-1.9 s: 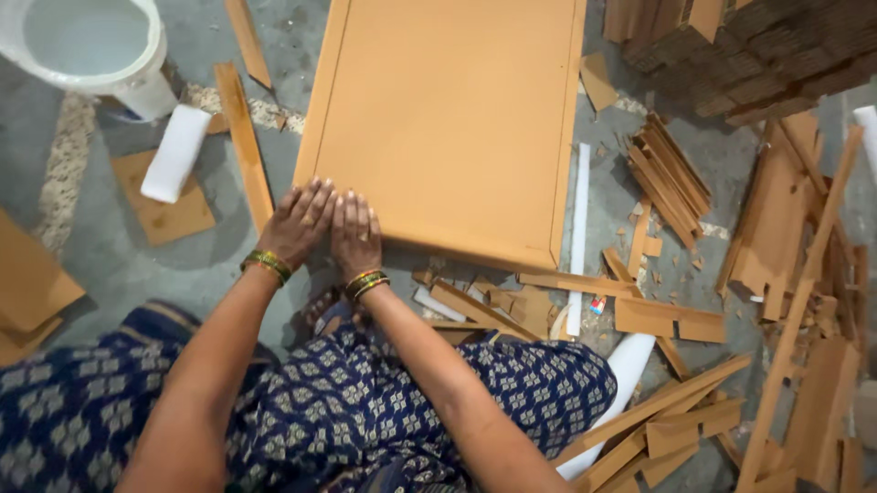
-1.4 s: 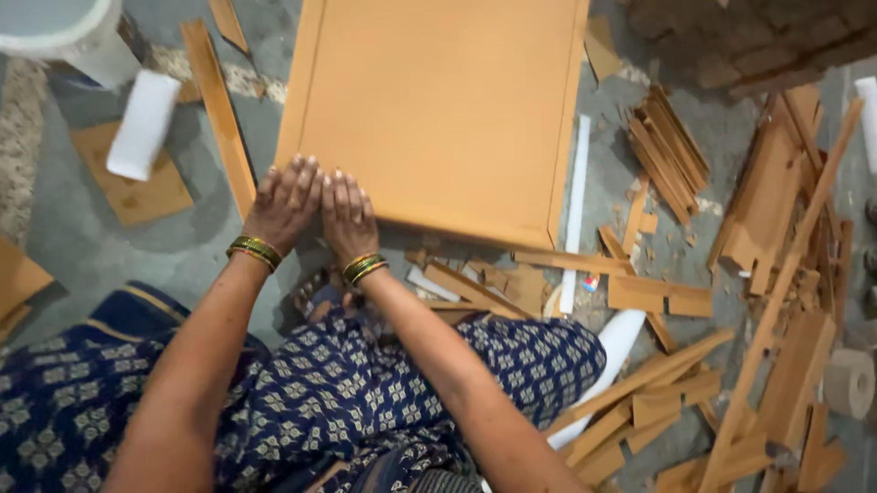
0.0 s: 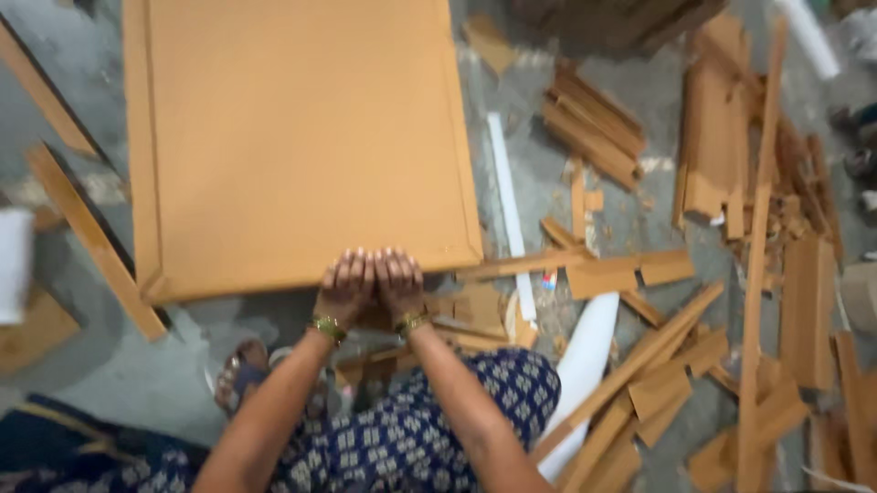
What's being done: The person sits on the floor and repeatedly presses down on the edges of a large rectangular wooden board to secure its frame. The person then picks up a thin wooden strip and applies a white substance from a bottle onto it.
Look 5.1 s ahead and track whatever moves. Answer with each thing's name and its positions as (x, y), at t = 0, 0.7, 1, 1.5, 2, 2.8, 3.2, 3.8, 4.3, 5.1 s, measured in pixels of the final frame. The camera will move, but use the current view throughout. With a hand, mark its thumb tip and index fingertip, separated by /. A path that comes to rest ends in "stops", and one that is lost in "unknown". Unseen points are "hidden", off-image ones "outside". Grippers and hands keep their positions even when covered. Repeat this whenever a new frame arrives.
large tan rectangular framed board: (295, 103) (295, 103) (294, 84) (295, 87) (293, 76) (285, 89) (276, 81) (284, 90) (288, 102) (292, 99)
left hand: (366, 276)/(369, 257) (201, 244)/(129, 233) (198, 241)/(133, 233) (154, 251)/(149, 257) (120, 263)/(139, 263) (103, 277)/(143, 252) (123, 274)/(139, 250) (121, 268)/(133, 251) (122, 266)/(143, 260) (123, 268)/(136, 255)
right hand: (382, 270)/(378, 254) (467, 240)/(501, 226) (465, 239)/(484, 222) (490, 236)/(482, 226) (498, 234)/(478, 245) (423, 240)/(441, 216) (429, 227)/(449, 207) (479, 217)/(474, 215) (514, 250)/(501, 245) (497, 242)/(476, 234)

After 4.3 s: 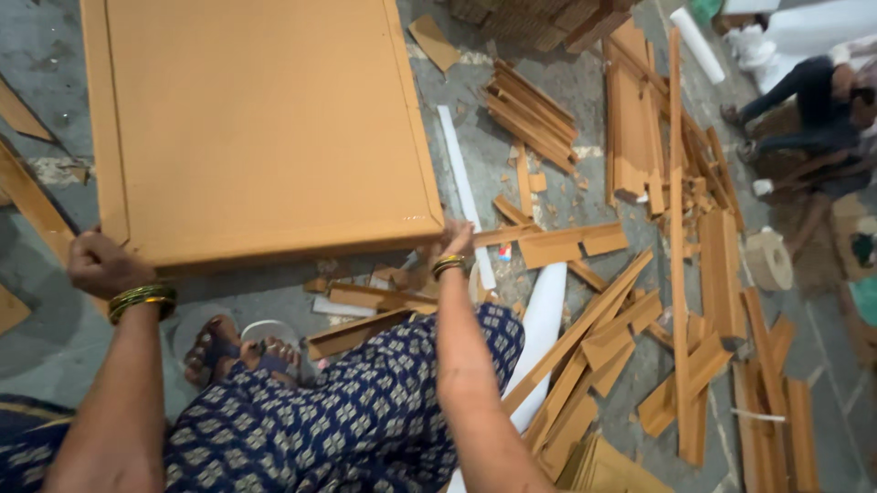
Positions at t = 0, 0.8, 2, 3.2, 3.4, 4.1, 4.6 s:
large tan rectangular framed board: (254, 75) (259, 72) (274, 78) stops
left hand: (85, 235)/(106, 232) (86, 240)/(98, 228) (285, 201)/(237, 152) (174, 189)/(114, 136) (156, 182)/(69, 158) (59, 172)/outside (192, 228)/(138, 189)
right hand: (472, 216)/(460, 215) (457, 210)/(437, 205) (442, 190)/(446, 182) (456, 187)/(449, 194) (450, 188)/(446, 191) (440, 189)/(439, 190) (441, 183)/(438, 193)

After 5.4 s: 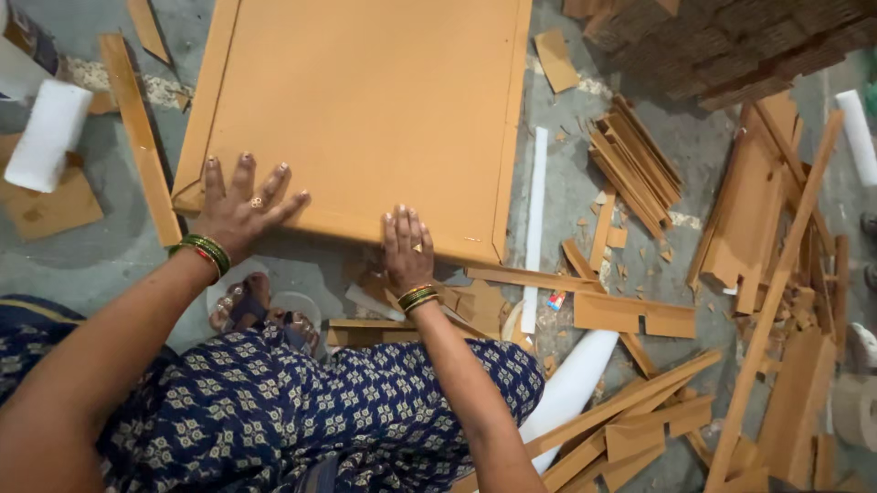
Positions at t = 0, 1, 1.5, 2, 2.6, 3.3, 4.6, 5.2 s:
large tan rectangular framed board: (367, 68) (367, 68) (367, 68) (367, 68) (367, 68) (367, 68) (377, 23) (374, 71)
left hand: (262, 215)/(302, 193) (356, 228)/(364, 208) (404, 245)/(418, 223) (413, 243)/(424, 224) (439, 251)/(449, 232) (252, 140)/(177, 104) (148, 195)/(191, 186) (124, 146)/(170, 159)
right hand: (389, 242)/(391, 213) (374, 240)/(382, 214) (435, 246)/(436, 220) (435, 248)/(439, 223) (468, 256)/(473, 229) (488, 216)/(525, 208) (522, 254)/(503, 231) (517, 236)/(506, 232)

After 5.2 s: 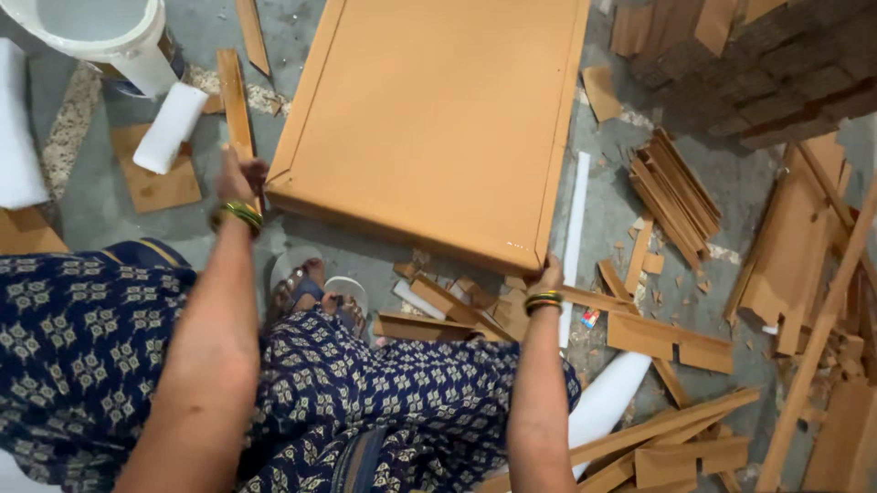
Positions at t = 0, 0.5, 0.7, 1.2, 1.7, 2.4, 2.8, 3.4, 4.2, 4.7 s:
large tan rectangular framed board: (445, 89) (442, 88) (439, 91) (434, 88) (434, 91) (442, 68) stops
left hand: (230, 140)/(262, 155) (294, 190)/(289, 138) (293, 186)/(288, 140) (258, 139)/(271, 146) (274, 131)/(267, 137) (396, 225)/(409, 206) (428, 234)/(444, 213) (453, 238)/(465, 218) (487, 251)/(501, 230) (490, 247)/(509, 225)
right hand: (558, 248)/(546, 245) (529, 252)/(536, 241) (528, 250)/(537, 240) (572, 242)/(540, 241) (549, 239)/(560, 239) (443, 237)/(449, 215) (444, 249)/(461, 218) (467, 244)/(479, 222) (496, 253)/(510, 232) (512, 251)/(524, 228)

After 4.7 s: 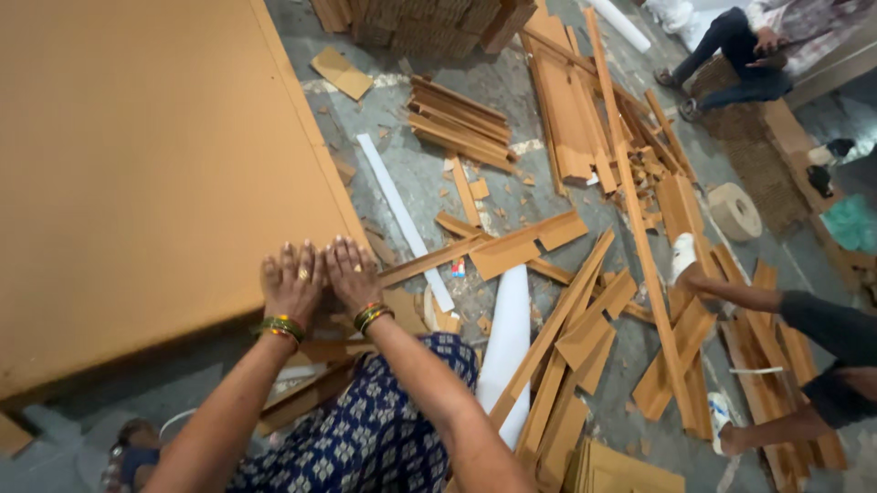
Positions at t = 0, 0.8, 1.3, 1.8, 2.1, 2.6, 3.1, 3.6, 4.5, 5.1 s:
left hand: (311, 282)/(314, 252) (251, 321)/(268, 272) (145, 341)/(175, 297) (90, 362)/(95, 320) (72, 368)/(67, 328) (47, 378)/(41, 336) (44, 382)/(39, 341) outside (38, 406)/(7, 342) outside
right hand: (336, 271)/(330, 245) (297, 295)/(285, 268) (234, 317)/(215, 294) (193, 340)/(158, 315) (168, 341)/(142, 319) (132, 362)/(88, 339) (94, 367)/(65, 340) (287, 292)/(309, 230) (331, 290)/(337, 233) (371, 241)/(367, 253)

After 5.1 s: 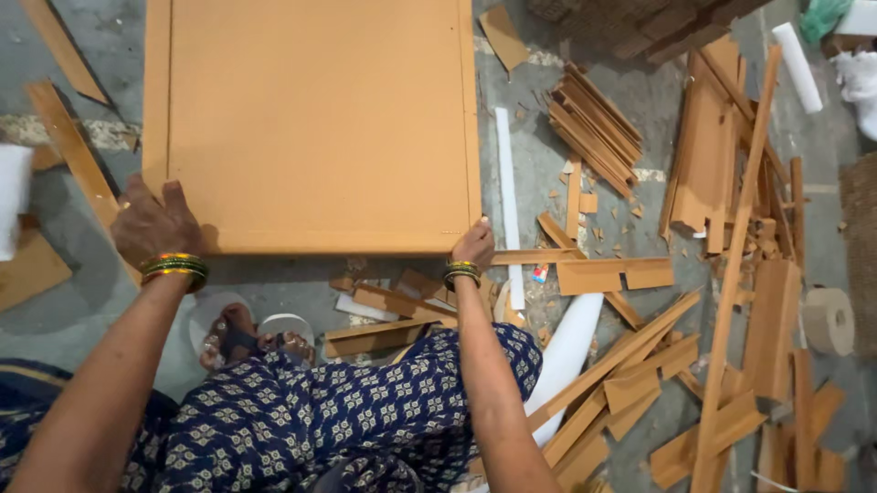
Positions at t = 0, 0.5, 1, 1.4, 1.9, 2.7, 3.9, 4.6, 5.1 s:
left hand: (170, 183)/(135, 181) (194, 179)/(109, 162) (231, 186)/(162, 142) (270, 202)/(209, 149) (293, 216)/(252, 163) (348, 207)/(304, 165) (190, 201)/(130, 182) (131, 220)/(151, 233) (111, 213)/(146, 218)
right hand: (485, 220)/(473, 228) (478, 210)/(501, 211) (460, 195)/(482, 199) (426, 198)/(460, 180) (393, 202)/(416, 179) (340, 206)/(357, 179) (463, 210)/(484, 196) (282, 223)/(292, 180) (224, 248)/(221, 205)

